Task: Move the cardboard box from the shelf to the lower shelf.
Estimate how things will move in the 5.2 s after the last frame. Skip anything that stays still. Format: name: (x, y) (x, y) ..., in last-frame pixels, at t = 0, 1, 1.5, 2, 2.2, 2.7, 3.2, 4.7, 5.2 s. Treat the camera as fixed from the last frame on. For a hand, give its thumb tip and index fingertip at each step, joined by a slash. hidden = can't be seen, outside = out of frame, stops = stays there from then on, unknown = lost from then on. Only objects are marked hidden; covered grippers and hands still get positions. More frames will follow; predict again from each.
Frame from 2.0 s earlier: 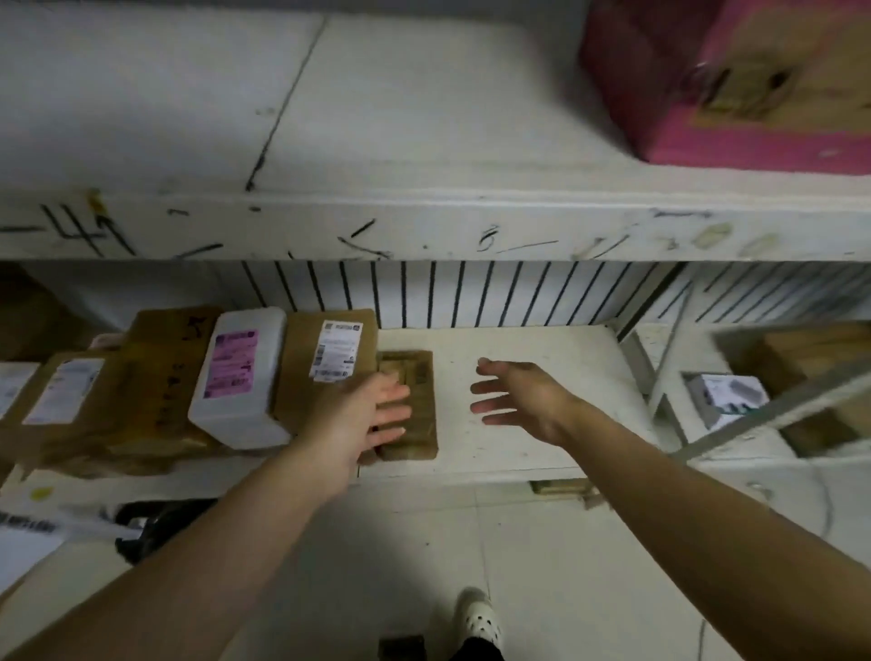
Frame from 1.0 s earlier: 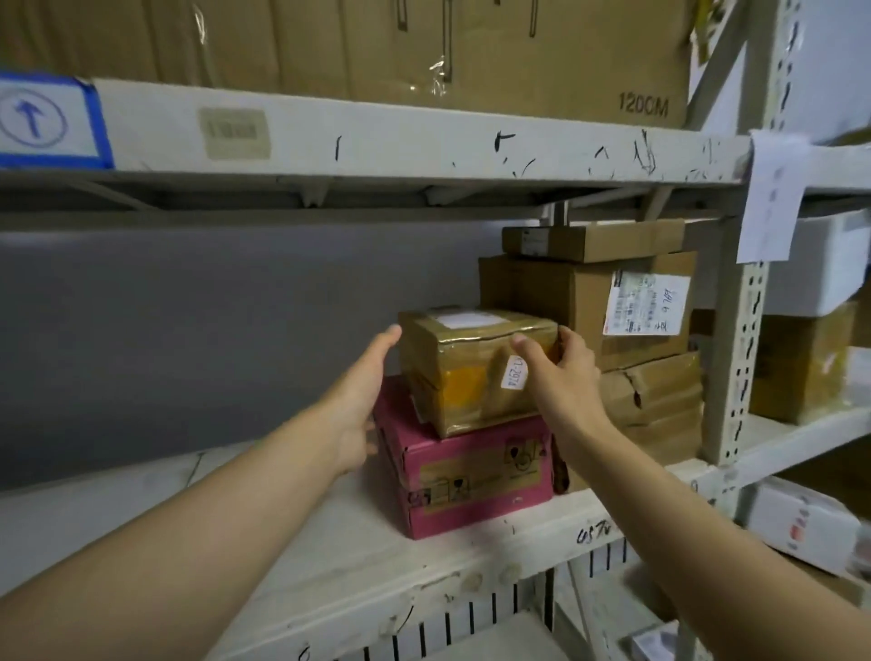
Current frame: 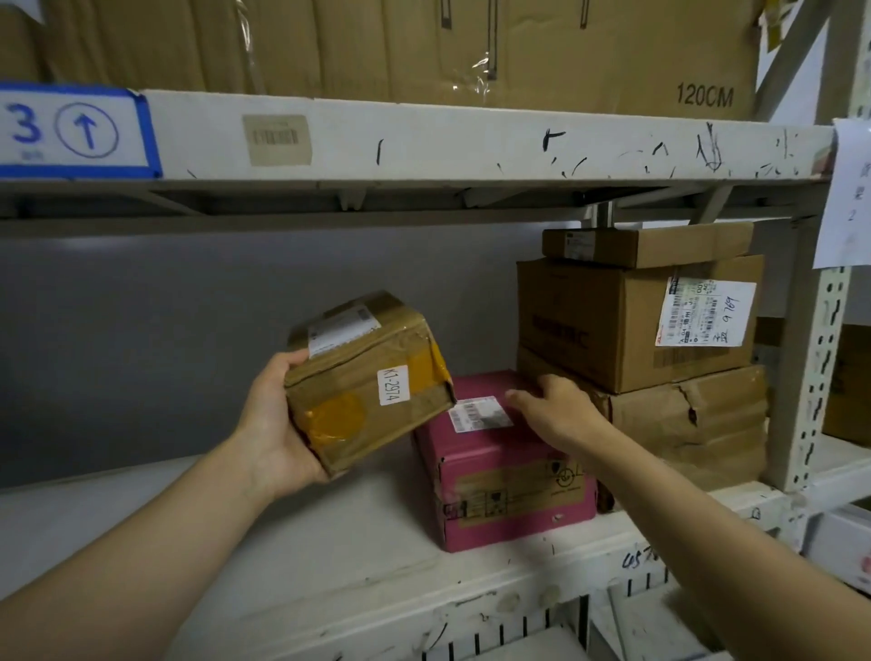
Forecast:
small cardboard box with orange tape: (367, 382) (313, 487) (312, 490) (275, 466) (263, 479) (336, 617) outside outside outside
pink box: (504, 461) (472, 459) (461, 450) (442, 430) (454, 439) (632, 568) outside outside outside
left hand: (320, 356)/(352, 373) (273, 448)/(301, 459) (266, 454)/(300, 463) (213, 452)/(252, 448) (195, 468)/(242, 460) (257, 659)/(306, 592) outside outside outside
right hand: (498, 385)/(524, 389) (490, 411)/(521, 423) (498, 401)/(489, 436) (497, 403)/(485, 424) (526, 419)/(505, 434) (797, 650)/(727, 621) outside outside outside

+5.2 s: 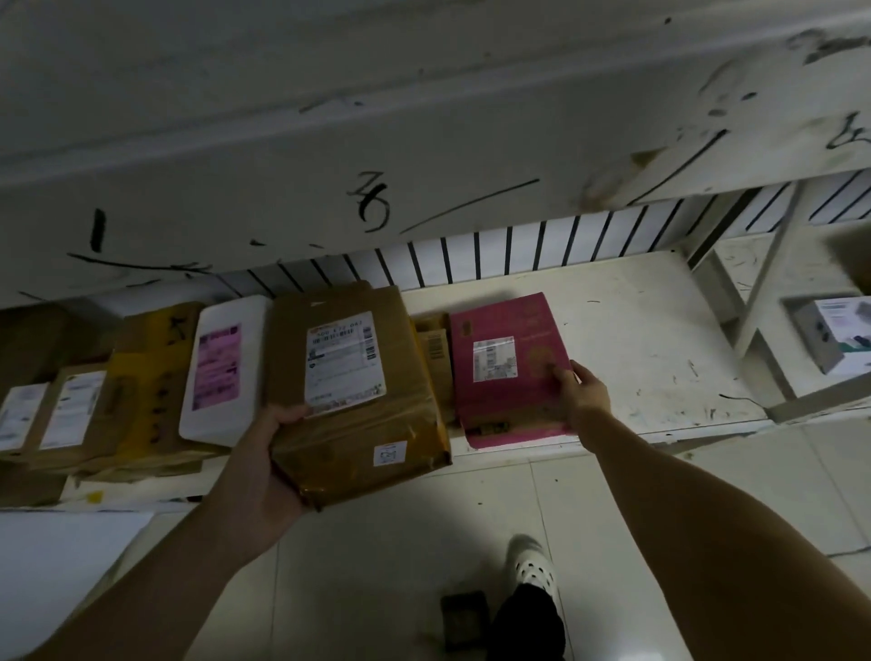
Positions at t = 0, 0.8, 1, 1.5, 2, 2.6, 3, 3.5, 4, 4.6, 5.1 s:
small cardboard box with orange tape: (357, 395) (462, 363) (495, 352) (504, 349) (506, 348) (501, 324) (499, 353) stops
pink box: (509, 369) (510, 420) stops
left hand: (315, 407)/(330, 391) (443, 380)/(431, 368) (476, 367)/(463, 366) (435, 404)/(433, 407) (462, 381)/(433, 373) (492, 351)/(495, 351) (472, 356)/(466, 361) unknown
right hand: (554, 365)/(563, 361) (521, 355)/(490, 378) (538, 365)/(525, 363) (531, 372)/(538, 366) (529, 362)/(538, 393) (513, 345)/(512, 364) (582, 355)/(559, 381) unknown

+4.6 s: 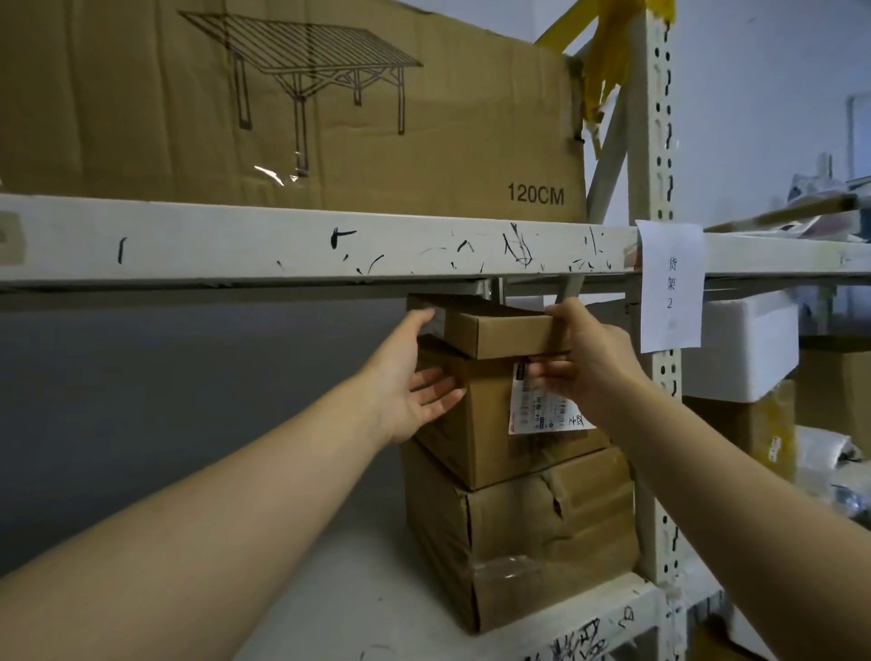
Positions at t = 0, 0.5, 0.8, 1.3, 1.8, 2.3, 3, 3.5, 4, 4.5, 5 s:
flat cardboard box: (490, 326) (358, 383) (336, 440) (383, 450) (342, 464) (257, 534) outside hidden outside outside outside
cardboard box with handwritten white label: (510, 416) (510, 416) (501, 405) (498, 403) (474, 386) (463, 423) (586, 567) outside outside outside outside
left hand: (442, 311)/(438, 350) (341, 384)/(356, 390) (313, 429)/(322, 435) (344, 434)/(358, 452) (315, 456)/(335, 466) (219, 533)/(257, 527) outside outside outside outside outside
right hand: (545, 305)/(544, 325) (571, 335)/(574, 340) (564, 329)/(599, 357) (558, 322)/(544, 365) (554, 345)/(536, 375) (540, 370)/(513, 420) outside unknown

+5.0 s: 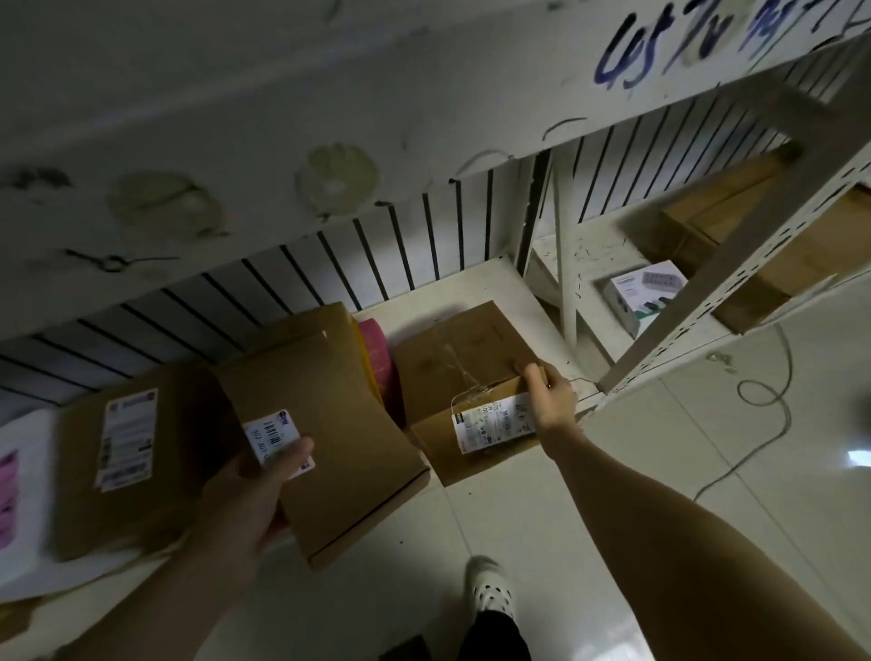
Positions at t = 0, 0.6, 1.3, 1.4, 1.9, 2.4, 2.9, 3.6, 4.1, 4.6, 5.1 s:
flat cardboard box: (327, 439) (344, 419) (431, 368) (440, 357) (431, 359) (414, 337) stops
cardboard box with handwritten white label: (470, 388) (455, 358) (495, 345) stops
left hand: (317, 446)/(303, 448) (333, 419)/(323, 418) (405, 390)/(377, 376) (399, 395)/(374, 383) (347, 421)/(339, 411) (316, 468)/(326, 458) unknown
right hand: (519, 361)/(522, 366) (492, 399)/(517, 379) (467, 384)/(470, 370) (471, 374)/(486, 360) (477, 380)/(476, 369) (561, 430)/(539, 419) unknown

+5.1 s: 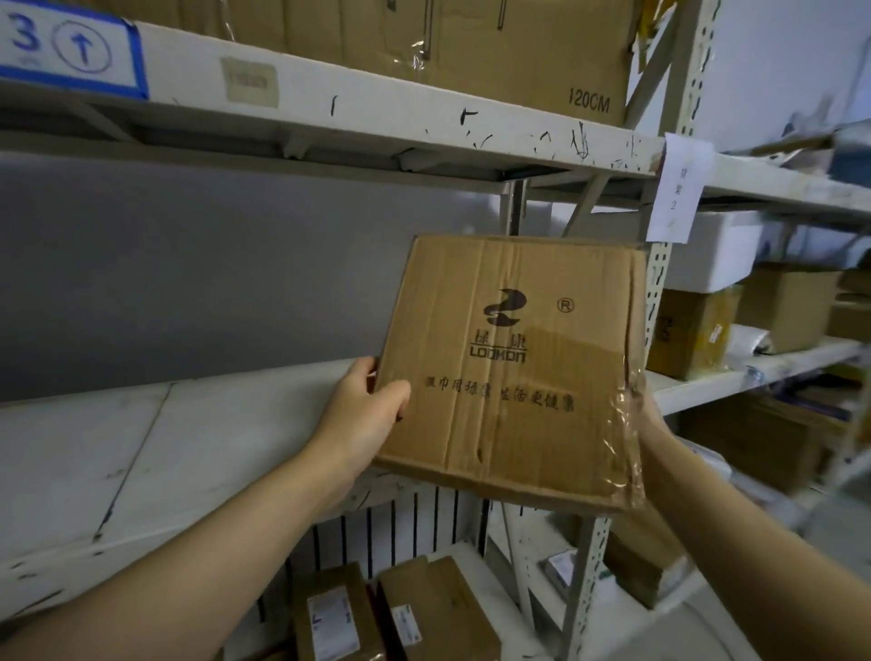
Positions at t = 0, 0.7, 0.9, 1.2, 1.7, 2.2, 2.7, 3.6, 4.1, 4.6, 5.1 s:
crumpled cardboard box with printed logo: (514, 368) (629, 555) (620, 599) (590, 621) (550, 615) (529, 559) (516, 532) (501, 568) (502, 579) (506, 568) (502, 563)
left hand: (404, 396)/(412, 372) (607, 593)/(490, 517) (611, 636)/(496, 568) (571, 640)/(503, 609) (546, 580)/(462, 603) (498, 527)/(511, 575) (512, 497)/(501, 523) (504, 570)/(488, 581) (521, 589)/(488, 586) (521, 611)/(500, 560) (521, 627)/(516, 582)
right hand: (609, 372)/(596, 386) (761, 542)/(744, 557) (756, 577)/(727, 596) (716, 586)/(674, 609) (625, 554)/(615, 591) (559, 510)/(571, 526) (526, 474)/(542, 488) (522, 546)/(540, 523) (522, 560)/(539, 536) (534, 579)/(553, 570) (527, 578)/(566, 570)

